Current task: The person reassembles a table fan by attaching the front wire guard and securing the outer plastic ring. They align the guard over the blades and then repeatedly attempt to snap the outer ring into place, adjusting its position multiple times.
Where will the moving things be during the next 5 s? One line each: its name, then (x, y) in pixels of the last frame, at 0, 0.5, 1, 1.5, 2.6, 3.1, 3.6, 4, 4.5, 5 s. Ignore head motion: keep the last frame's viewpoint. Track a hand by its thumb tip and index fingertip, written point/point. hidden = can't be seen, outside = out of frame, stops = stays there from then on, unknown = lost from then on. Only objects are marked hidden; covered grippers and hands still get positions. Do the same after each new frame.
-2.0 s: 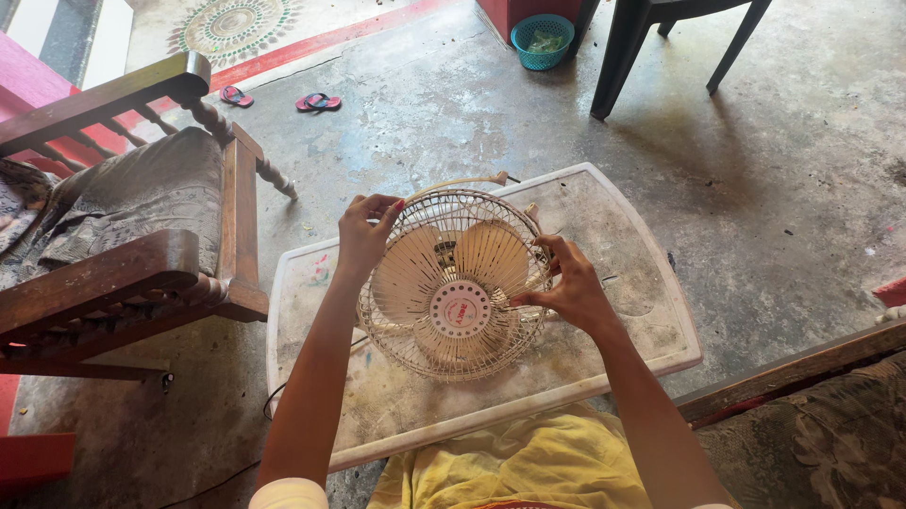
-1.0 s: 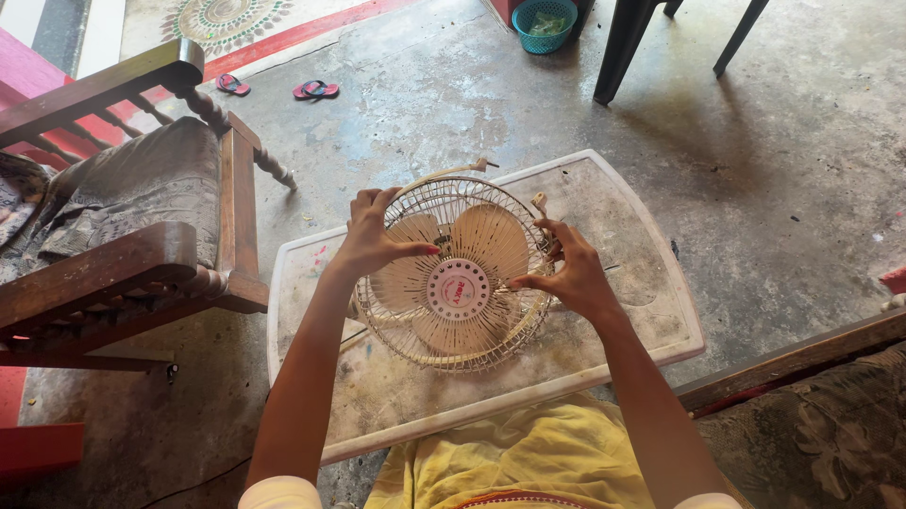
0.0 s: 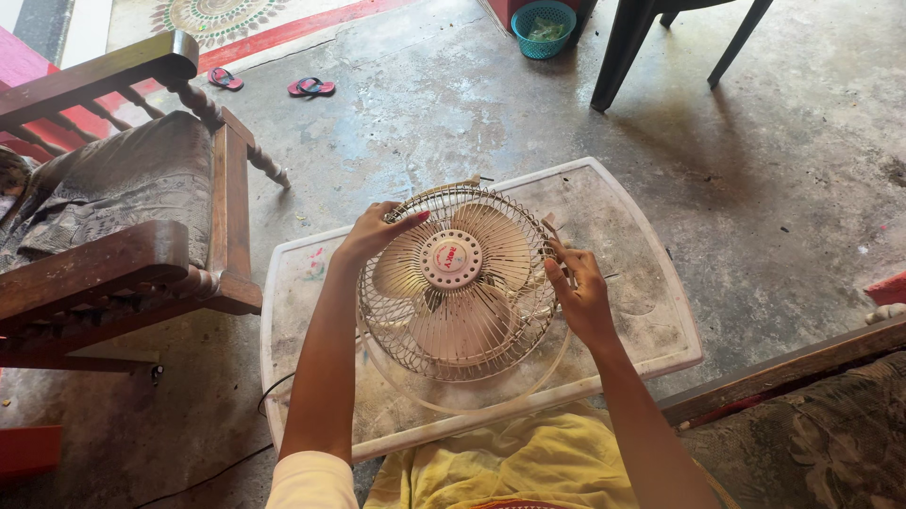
cream plastic guard ring: (467, 413) (467, 409) (476, 415) (475, 426) (473, 423) (425, 138) (396, 76) (445, 141) (449, 166) (448, 175)
left hand: (424, 220)/(398, 209) (425, 220)/(400, 211) (383, 211)/(389, 217) (373, 223)/(375, 227) (275, 264)/(277, 242) (261, 265)/(267, 240) (205, 212)/(215, 226) (316, 262)/(322, 250) (337, 274)/(330, 244) (346, 277)/(341, 251)
right hand: (547, 264)/(552, 244) (545, 257)/(550, 239) (548, 256)/(556, 247) (549, 258)/(556, 250) (622, 295)/(605, 268) (604, 255)/(597, 249) (595, 257)/(598, 213) (575, 251)/(576, 229) (565, 252)/(567, 230) (568, 255)/(565, 234)

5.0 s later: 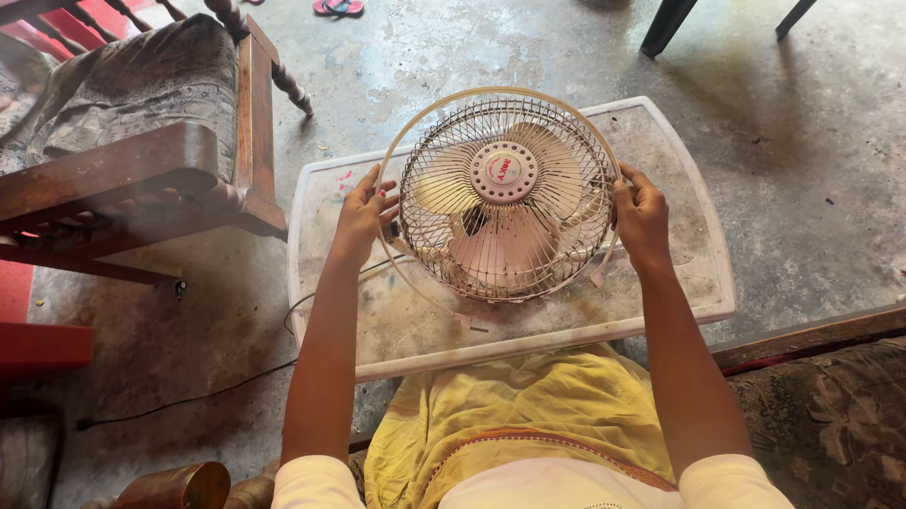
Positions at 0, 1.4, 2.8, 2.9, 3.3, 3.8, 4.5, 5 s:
cream plastic guard ring: (500, 89) (507, 105) (576, 339) (582, 340) (525, 356) (530, 352) (529, 336) (531, 341)
left hand: (382, 193)/(378, 166) (386, 208)/(386, 184) (403, 255)/(370, 212) (339, 328)/(279, 321) (378, 311)/(350, 293) (371, 279)/(370, 265) (409, 259)/(384, 236) (416, 263)/(393, 236)
right hand: (617, 185)/(616, 164) (622, 215)/(617, 202) (542, 201)/(529, 186) (592, 200)/(576, 188) (636, 210)/(616, 205) (649, 185)/(651, 168) (608, 181)/(611, 155) (605, 193)/(612, 161)

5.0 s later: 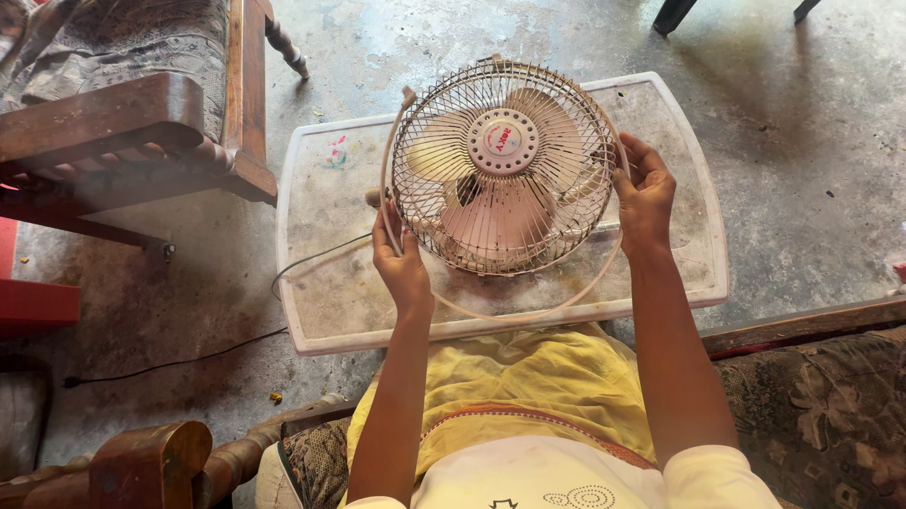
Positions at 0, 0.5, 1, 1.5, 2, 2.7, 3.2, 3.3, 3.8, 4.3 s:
cream plastic guard ring: (524, 317) (522, 323) (520, 326) (518, 321) (520, 321) (518, 315) (518, 293) (520, 292) (515, 285) (517, 273)
left hand: (411, 232)/(388, 202) (412, 234)/(389, 205) (414, 230)/(393, 199) (415, 234)/(387, 198) (414, 232)/(388, 200) (378, 226)/(371, 204) (372, 216)/(357, 200) (369, 223)/(350, 205) (344, 254)/(324, 238) (338, 263)/(322, 246)
right hand: (610, 169)/(620, 136) (611, 174)/(620, 140) (614, 172)/(622, 136) (613, 169)/(621, 136) (611, 168)/(620, 133) (627, 166)/(635, 136) (639, 160)/(650, 127) (643, 158)/(655, 124) (677, 159)/(705, 125) (707, 149)/(744, 116)

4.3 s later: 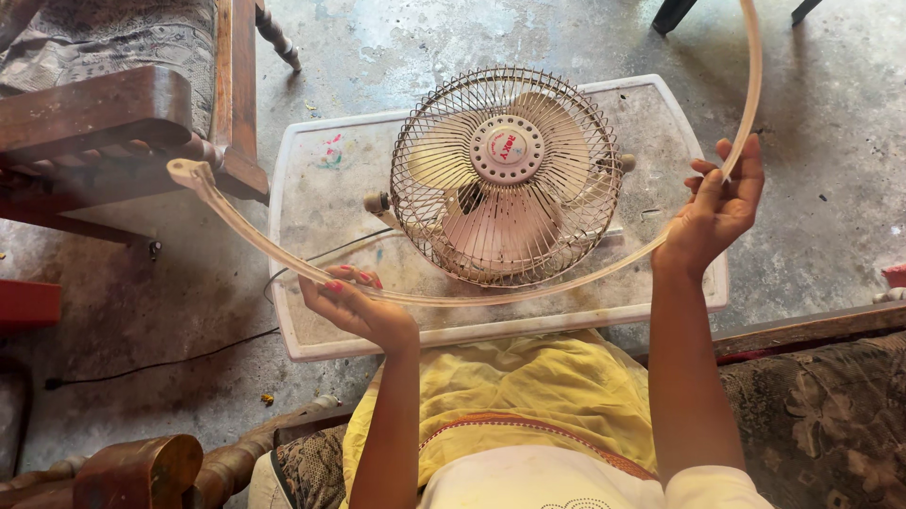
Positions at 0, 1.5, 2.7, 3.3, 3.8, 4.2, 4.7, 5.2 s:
left hand: (329, 285)/(312, 267) (336, 258)/(318, 238) (371, 199)/(362, 182) (378, 180)/(374, 167) (385, 166)/(386, 168) (391, 165)/(392, 165) (392, 166)/(397, 164) (387, 173)/(396, 167)
right hand: (713, 170)/(751, 138) (713, 164)/(750, 131) (637, 147)/(643, 117) (612, 140)/(614, 111) (600, 128)/(595, 112) (597, 123)/(589, 113) (600, 122)/(592, 109) (610, 123)/(608, 113)

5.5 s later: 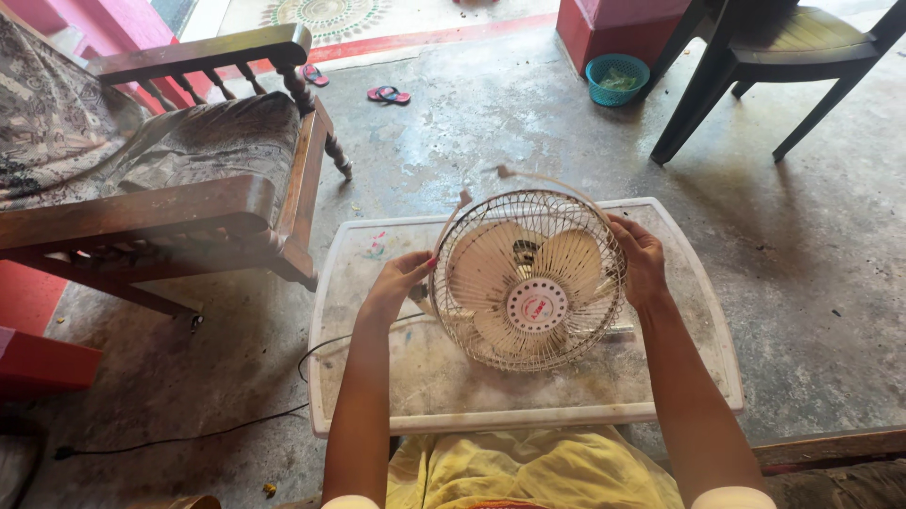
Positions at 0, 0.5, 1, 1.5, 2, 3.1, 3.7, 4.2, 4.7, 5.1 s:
small table fan with wire guard: (528, 280) (523, 277) (525, 278) (525, 280) (526, 278) (529, 264) (529, 259) (529, 264) (527, 274) (527, 281)
cream plastic guard ring: (559, 185) (555, 186) (549, 188) (547, 183) (545, 178) (548, 177) (548, 178) (549, 185) (535, 190) (523, 196)
left hand: (431, 261)/(438, 259) (428, 261)/(433, 258) (431, 260)/(436, 260) (433, 256)/(433, 255) (433, 246)/(432, 253) (434, 233)/(438, 242) (468, 240)/(447, 218) (494, 262)/(446, 226) stops
right hand: (615, 228)/(606, 219) (600, 213)/(589, 210) (583, 200)/(574, 202) (577, 194)/(575, 202) (576, 193)/(573, 202) (587, 194)/(579, 192) (590, 198)/(582, 194) (585, 203)/(579, 200) (572, 200)/(558, 195) (543, 199)/(533, 193)

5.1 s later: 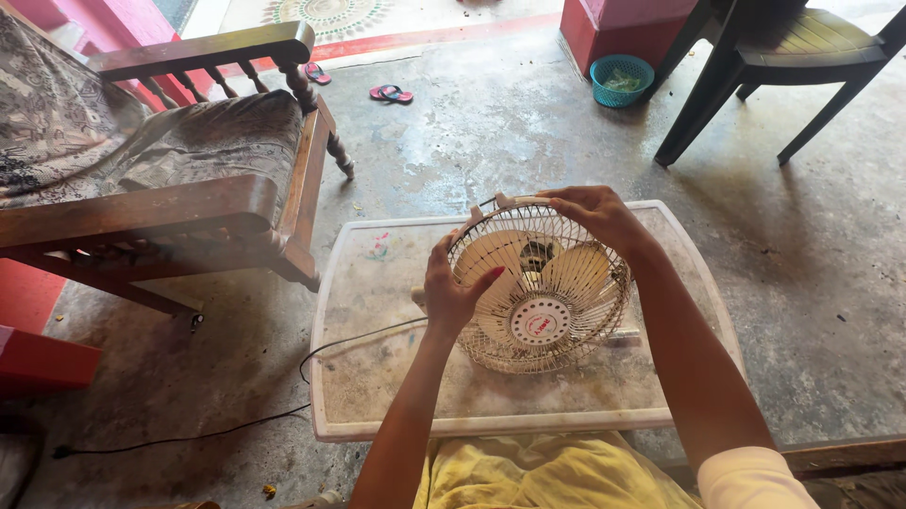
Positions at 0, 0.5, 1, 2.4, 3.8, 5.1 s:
cream plastic guard ring: (532, 201) (511, 205) (512, 205) (547, 192) (565, 199) (568, 229)
left hand: (502, 271)/(452, 235) (500, 270)/(454, 228) (478, 246)/(468, 217) (533, 249)/(508, 191) (537, 261)/(510, 197) (545, 281)/(519, 216)
right hand: (553, 204)/(542, 198) (514, 209)/(511, 202) (516, 210)/(512, 200) (563, 151)/(543, 137) (564, 358)/(562, 349) (600, 334)/(578, 306)

